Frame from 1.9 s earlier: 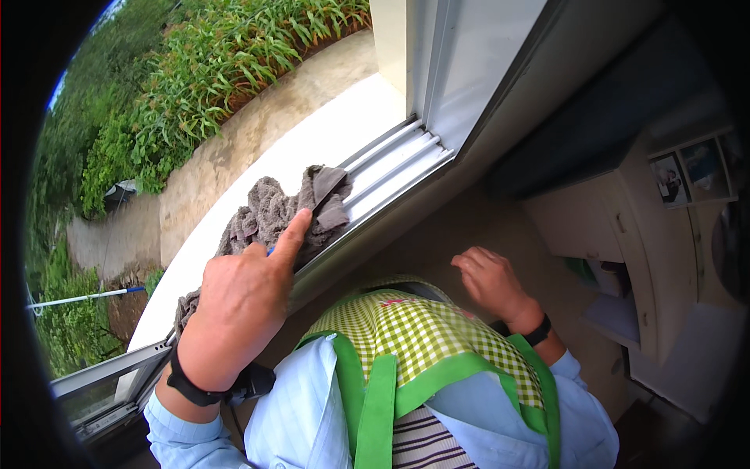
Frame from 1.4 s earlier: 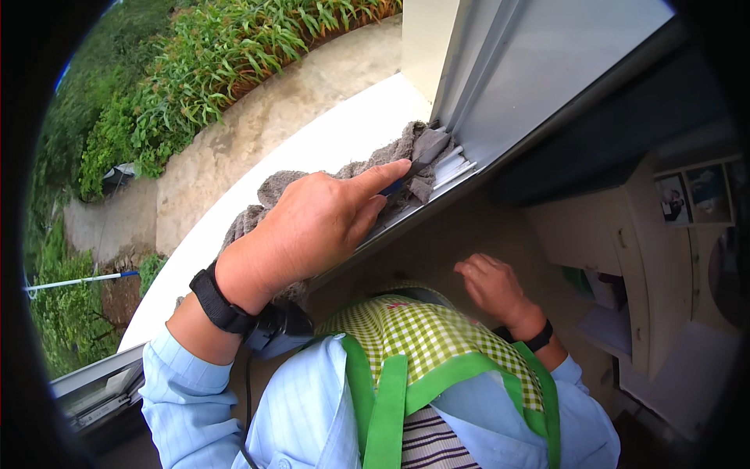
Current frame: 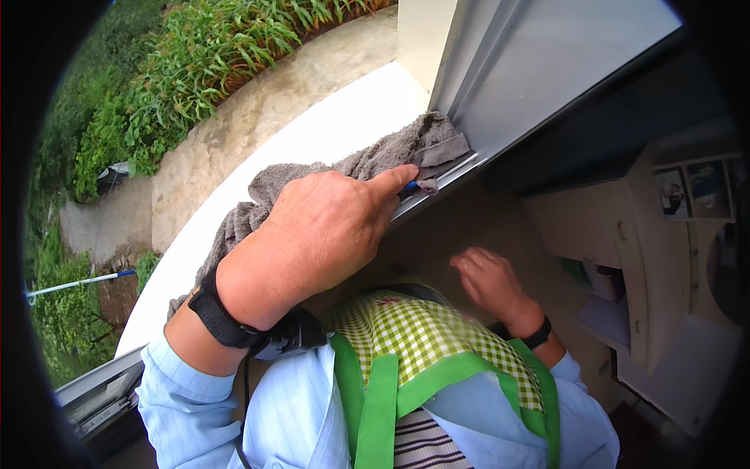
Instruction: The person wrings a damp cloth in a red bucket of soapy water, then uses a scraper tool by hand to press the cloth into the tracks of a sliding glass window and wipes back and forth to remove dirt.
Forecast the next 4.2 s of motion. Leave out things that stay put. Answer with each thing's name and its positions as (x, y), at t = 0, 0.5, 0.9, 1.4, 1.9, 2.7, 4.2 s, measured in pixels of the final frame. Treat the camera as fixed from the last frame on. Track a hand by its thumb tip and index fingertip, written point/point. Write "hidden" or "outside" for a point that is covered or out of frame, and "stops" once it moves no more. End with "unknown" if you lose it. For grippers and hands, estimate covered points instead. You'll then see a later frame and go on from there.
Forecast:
gray-brown terry cloth: (334, 172) (325, 183) (320, 186) (307, 189) (213, 287) (214, 309) (194, 331)
blue-handled metal scraper: (416, 183) (409, 193) (416, 193) (406, 196) (238, 321) (168, 419) (201, 414)
left hand: (387, 204)/(411, 170) (379, 215)/(394, 180) (382, 221)/(396, 178) (376, 225)/(387, 185) (228, 343)/(234, 312) (180, 437)/(168, 402) (213, 428)/(202, 408)
right hand: (463, 274)/(455, 264) (470, 278)/(463, 268) (466, 272)/(460, 262) (472, 268)/(464, 259) (451, 262)/(440, 257) (262, 283)/(241, 276) (169, 310)/(148, 298)

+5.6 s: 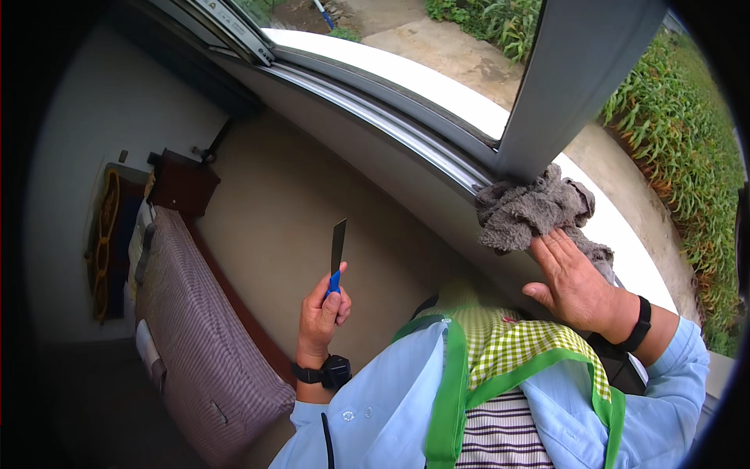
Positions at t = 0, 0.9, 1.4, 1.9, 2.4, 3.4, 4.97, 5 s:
gray-brown terry cloth: (539, 213) (539, 201) (516, 181) (538, 202) (611, 310) (619, 341) (679, 358) (679, 347)
blue-handled metal scraper: (335, 270) (420, 190) (367, 171) (379, 190) (421, 188) (480, 175) (589, 334) (582, 328)
left hand: (338, 293)/(344, 265) (397, 210)/(433, 174) (351, 198)/(374, 178) (411, 231)/(394, 220) (447, 209)/(437, 207) (491, 197)/(483, 189) (579, 344)/(581, 343) (573, 340)/(574, 338)
right hand: (524, 288)/(533, 238) (525, 273)/(551, 235) (490, 213)/(509, 202) (560, 235)/(575, 213) (645, 347)/(655, 325) (663, 378)/(673, 362) (660, 390)/(677, 356) (654, 383)/(667, 346)

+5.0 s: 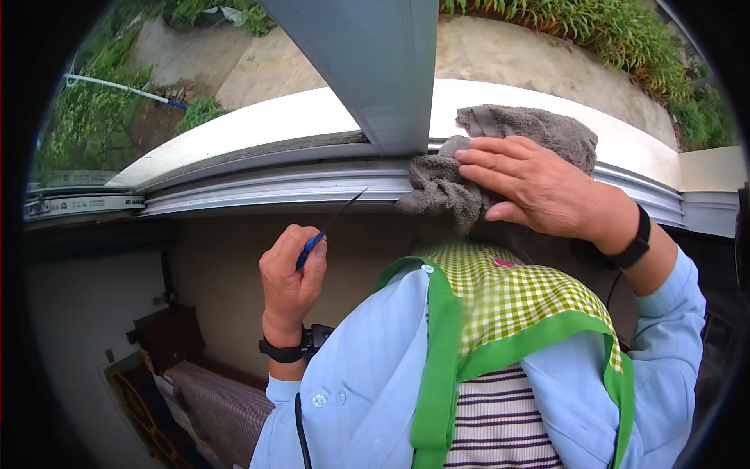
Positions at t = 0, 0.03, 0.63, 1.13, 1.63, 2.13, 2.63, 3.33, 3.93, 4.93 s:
gray-brown terry cloth: (486, 158) (476, 150) (455, 178) (441, 185) (433, 182) (436, 180) (491, 178) (568, 108) (682, 179) (566, 138)
blue-handled metal scraper: (322, 233) (316, 234) (284, 257) (289, 271) (288, 285) (276, 271) (354, 210) (368, 179) (361, 181) (354, 187)
left hand: (319, 246)/(317, 245) (316, 246)/(314, 245) (290, 262)/(289, 260) (296, 276)/(294, 273) (293, 291)/(292, 290) (283, 274)/(282, 273) (341, 207)/(337, 204) (369, 179)/(351, 167) (363, 179)/(349, 170) (357, 185)/(346, 171)
right hand: (499, 206)/(479, 160) (477, 207)/(455, 163) (498, 172)/(467, 167) (455, 163)/(405, 158) (449, 162)/(406, 154) (452, 167)/(448, 158) (515, 173)/(517, 167) (649, 51)/(642, 35) unknown

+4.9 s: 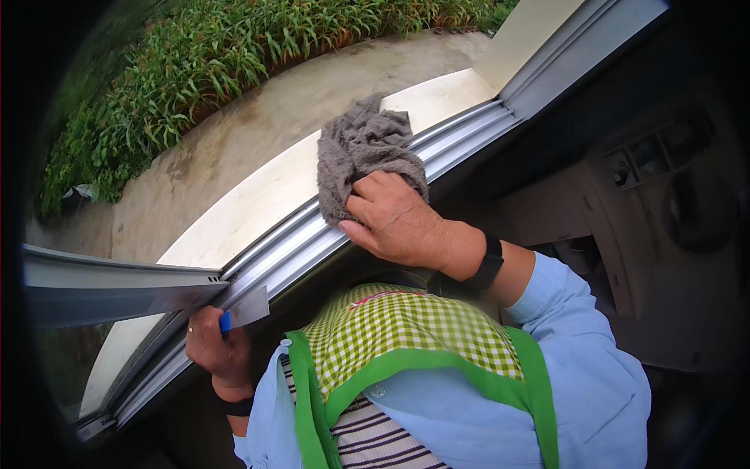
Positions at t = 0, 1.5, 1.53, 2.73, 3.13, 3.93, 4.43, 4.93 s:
gray-brown terry cloth: (366, 152) (277, 200) (268, 198) (368, 188) (339, 123) (441, 125) (273, 224) (418, 88)
blue-handled metal scraper: (231, 319) (214, 314) (214, 314) (218, 319) (218, 317) (218, 318) (201, 360) (183, 334)
left hand: (231, 315)/(218, 309) (209, 313)/(205, 311) (210, 312)/(206, 310) (218, 316)/(209, 311) (217, 312)/(211, 308) (213, 313)/(209, 308) (206, 334)/(205, 329) (194, 318)/(202, 316)
right hand: (349, 224)/(359, 210) (281, 187)/(274, 166) (258, 161)/(249, 153) (377, 170)/(387, 144) outside (436, 157)/(440, 134) (290, 279)/(266, 261) (531, 29)/(519, 14)

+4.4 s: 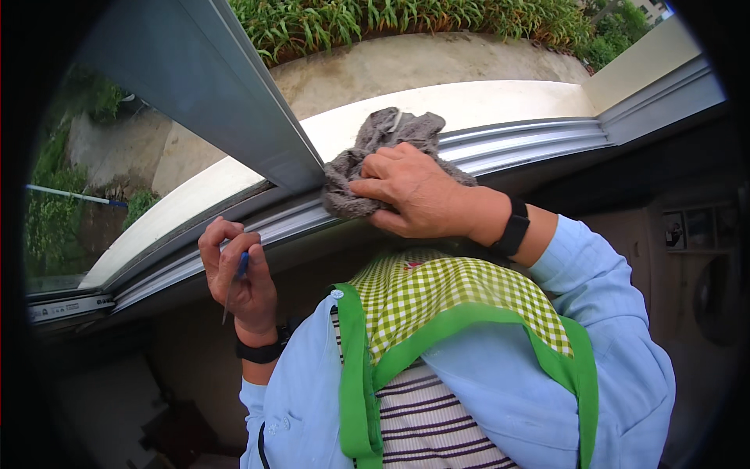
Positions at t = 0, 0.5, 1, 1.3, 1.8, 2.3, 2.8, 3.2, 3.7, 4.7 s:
gray-brown terry cloth: (377, 152) (555, 80) (561, 141) (557, 141) (543, 132) (446, 151) (619, 93) (605, 121) (563, 102) (519, 127)
blue-handled metal scraper: (238, 272) (228, 236) (208, 252) (205, 259) (227, 240) (242, 239) (238, 255) (229, 258) (214, 263) (371, 230)
left hand: (258, 243)/(257, 238) (248, 222)/(257, 224) (221, 238)/(232, 242) (221, 242)/(233, 245) (270, 203)/(277, 210) (262, 216)/(264, 225) (265, 216)/(268, 230) (248, 226)/(264, 234) (232, 223)/(249, 234) (349, 238)/(343, 213)
right hand: (375, 216)/(355, 188) (661, 70)/(652, 52) (584, 154)/(591, 141) (582, 158)/(585, 135) (579, 170)/(573, 132) (433, 95)/(399, 89) unknown

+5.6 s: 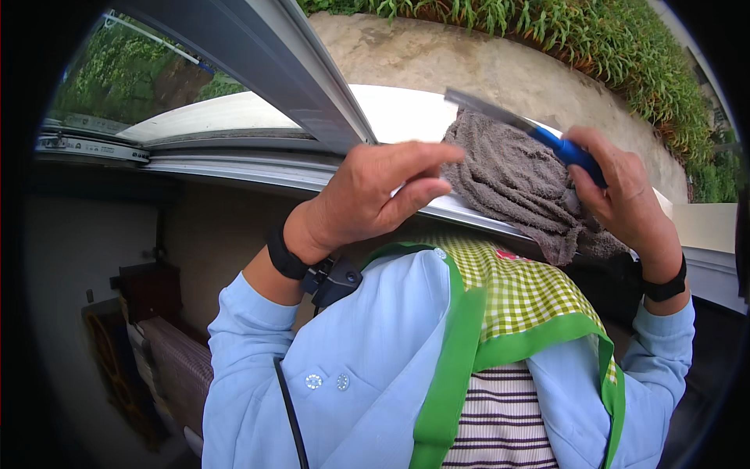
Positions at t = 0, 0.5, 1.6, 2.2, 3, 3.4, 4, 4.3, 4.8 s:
gray-brown terry cloth: (521, 185) (512, 173) (489, 163) (489, 160) (488, 162) (490, 164) (495, 172) stops
blue-handled metal scraper: (533, 130) (516, 176) (462, 159) (463, 160) (477, 165) (499, 181) (503, 169) (499, 179) (508, 186)
left hand: (449, 194)/(453, 150) (388, 187)/(382, 183) (407, 194)/(404, 187) (403, 191)/(400, 187) (399, 194)/(396, 188) (396, 195)/(394, 188) unknown
right hand: (577, 170)/(568, 138) (554, 200)/(531, 172) (506, 177)/(479, 152) (508, 176)/(480, 150) (525, 183)/(492, 155) (556, 200)/(513, 171) (543, 188)/(518, 156) (540, 206)/(512, 170) (548, 212)/(518, 175)

